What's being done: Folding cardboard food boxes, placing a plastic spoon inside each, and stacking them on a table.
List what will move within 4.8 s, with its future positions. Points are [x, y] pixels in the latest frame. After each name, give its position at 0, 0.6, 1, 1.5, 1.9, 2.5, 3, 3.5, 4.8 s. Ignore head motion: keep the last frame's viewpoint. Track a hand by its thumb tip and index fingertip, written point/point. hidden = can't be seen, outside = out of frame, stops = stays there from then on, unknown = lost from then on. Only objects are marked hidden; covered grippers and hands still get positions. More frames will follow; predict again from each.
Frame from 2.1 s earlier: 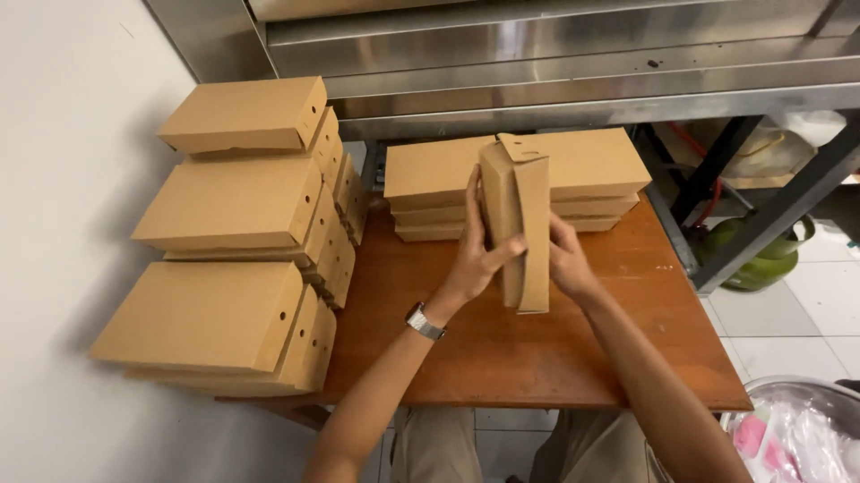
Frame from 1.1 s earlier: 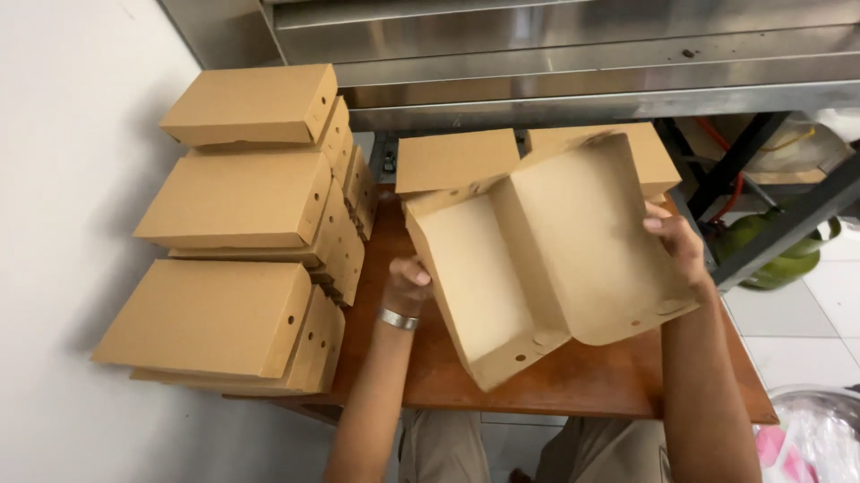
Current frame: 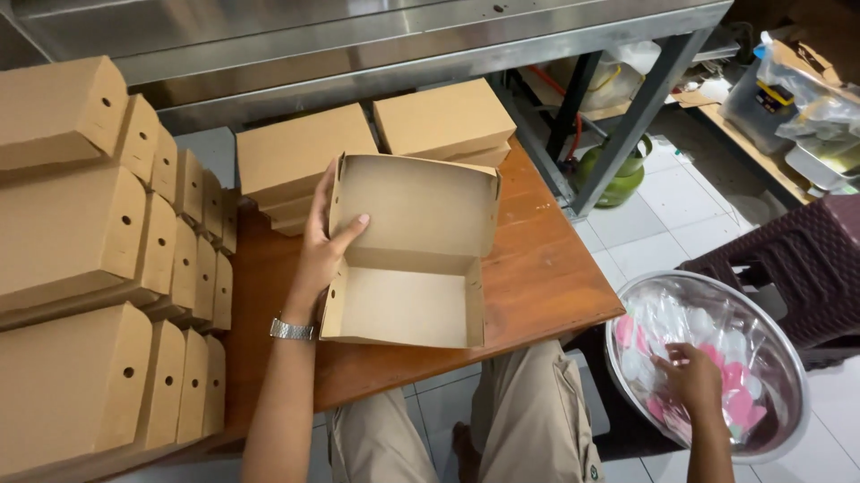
brown cardboard food box: [410, 255] [407, 251] [404, 246] [409, 238] [415, 232] [425, 246] [407, 255] [407, 258] [415, 314]
wrapped plastic spoon with pink napkin: hidden hidden [606, 271] [453, 244] [414, 289] [418, 292] [418, 292] [418, 292] hidden
left hand: [366, 217]/[334, 161] [361, 214]/[339, 171] [358, 214]/[343, 184] [366, 211]/[352, 183] [365, 209]/[357, 186] [376, 213]/[364, 190] [336, 247]/[327, 232] [329, 251]/[328, 242] [445, 324]/[433, 248]
right hand: [655, 358]/[668, 348] [719, 338]/[728, 326] [634, 245]/[635, 238] [461, 220]/[460, 211] [395, 270]/[391, 261] [473, 227]/[483, 225] [472, 233]/[474, 224] [474, 238]/[473, 225] [466, 302]/[471, 256]

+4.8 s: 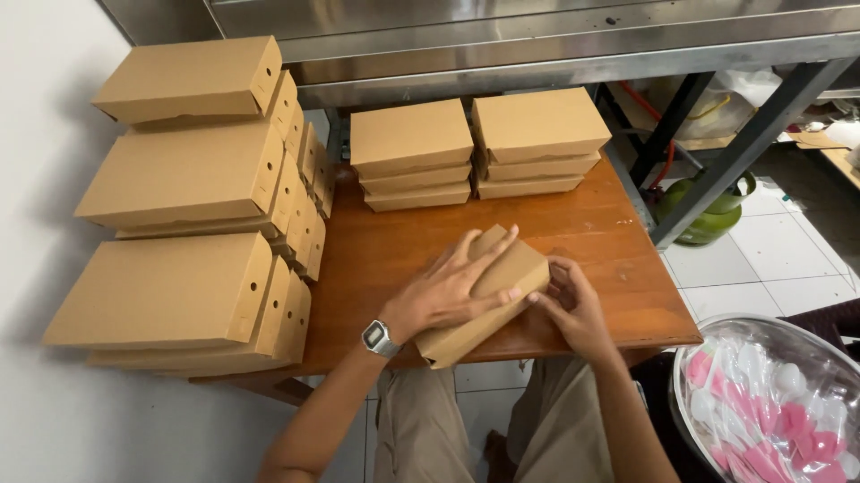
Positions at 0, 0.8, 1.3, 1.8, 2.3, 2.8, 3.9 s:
brown cardboard food box: [484, 295] [501, 309] [491, 300] [449, 248] [466, 250] [464, 252] [482, 234]
left hand: [517, 301]/[514, 234] [518, 282]/[515, 218] [512, 297]/[490, 204] [433, 247]/[442, 213] [457, 289]/[422, 202] [450, 276]/[425, 206] [461, 278]/[427, 220]
right hand: [532, 296]/[543, 254] [548, 264]/[546, 251] [536, 261]/[539, 254] [477, 340]/[459, 305] [497, 339]/[486, 319] [502, 348]/[500, 252] [563, 254]/[535, 236]

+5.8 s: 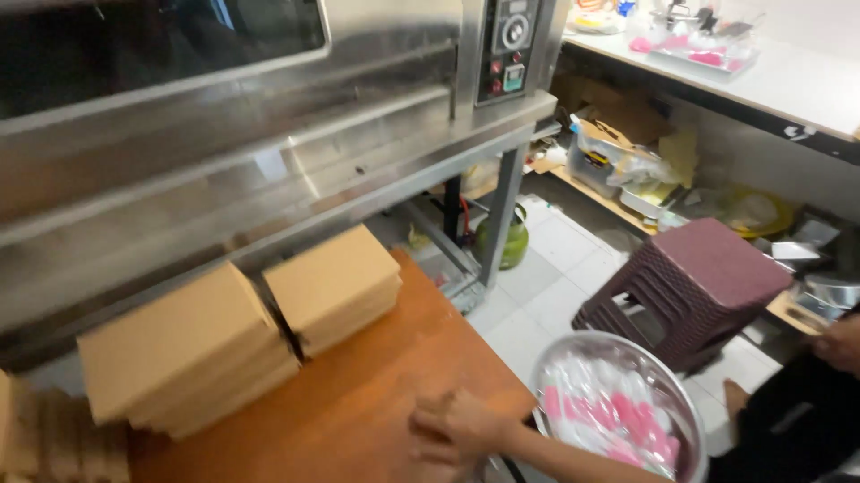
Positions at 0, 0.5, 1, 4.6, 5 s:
right hand: [413, 450]/[422, 431] [430, 437]/[412, 412] [573, 256]/[566, 237] [235, 118]/[206, 52] unknown

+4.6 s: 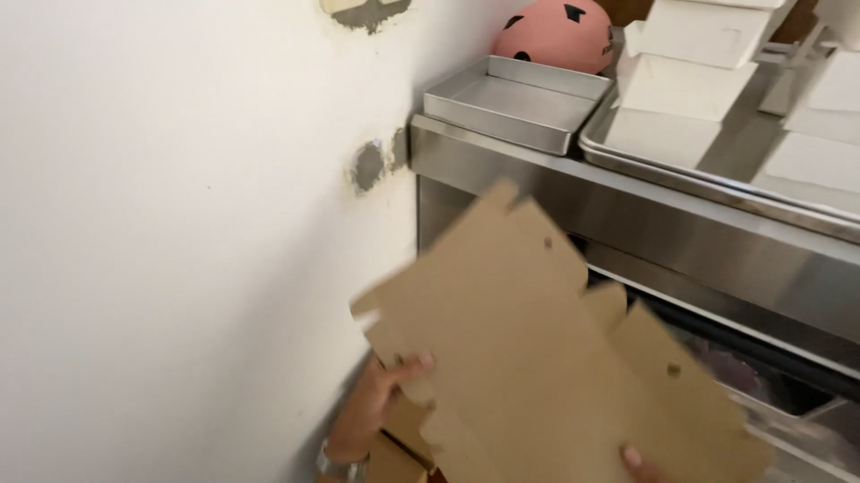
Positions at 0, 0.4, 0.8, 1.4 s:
bunch of flat cardboard box blanks: [544, 362] [537, 180] [510, 81] [492, 106]
left hand: [420, 378]/[437, 362] [394, 184]/[401, 152] [437, 60]/[448, 47] [421, 112]/[440, 103]
right hand: [647, 472]/[663, 457] [548, 250]/[604, 216] [513, 75]/[550, 57] [490, 104]/[527, 110]

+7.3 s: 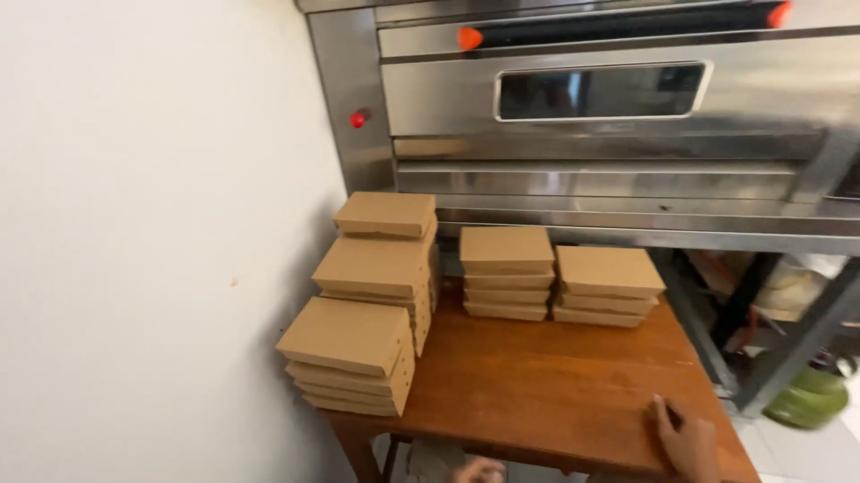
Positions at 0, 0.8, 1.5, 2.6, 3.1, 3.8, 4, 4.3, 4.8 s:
brown cardboard food box: [386, 215] [386, 215] [386, 215] [386, 215] [402, 208] [411, 173] [533, 277] [584, 396] [542, 371]
left hand: [497, 475]/[503, 469] [500, 371]/[496, 372] [498, 370]/[488, 357] [376, 233]/[374, 222] [384, 234]/[393, 206] [378, 192]/[399, 176] [464, 267]/[481, 251] [528, 374]/[531, 347] [543, 356]/[506, 306]
right hand: [656, 403]/[657, 411] [658, 388]/[657, 404] [734, 400]/[716, 413] unknown

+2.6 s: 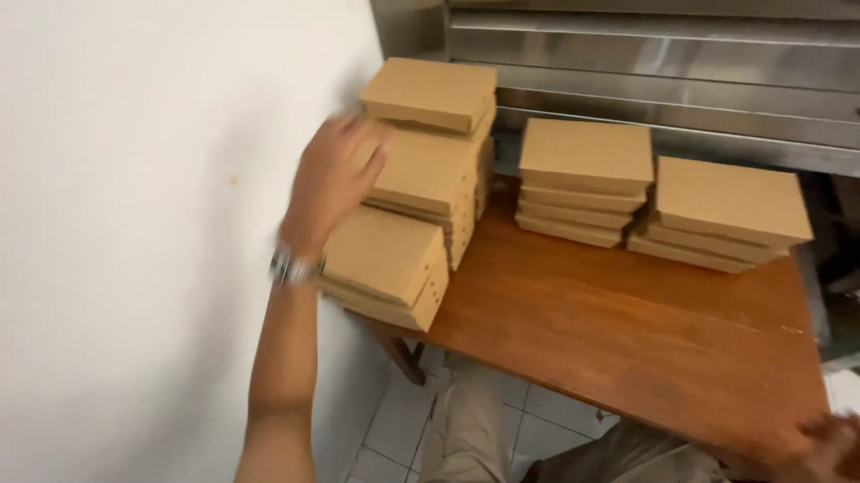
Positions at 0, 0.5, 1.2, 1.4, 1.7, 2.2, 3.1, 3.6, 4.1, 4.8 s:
brown cardboard food box: [430, 93] [446, 93] [458, 44] [605, 228] [631, 359] [586, 330] [579, 332] [572, 338] [574, 295] [573, 290]
left hand: [389, 149]/[388, 131] [415, 133]/[430, 93] [403, 78]/[433, 54] [505, 218]/[533, 203] [567, 350]/[579, 322] [593, 340]/[557, 260] [503, 295]/[530, 287] [564, 285]/[562, 275] [542, 266]/[536, 257] [550, 267]/[547, 259]

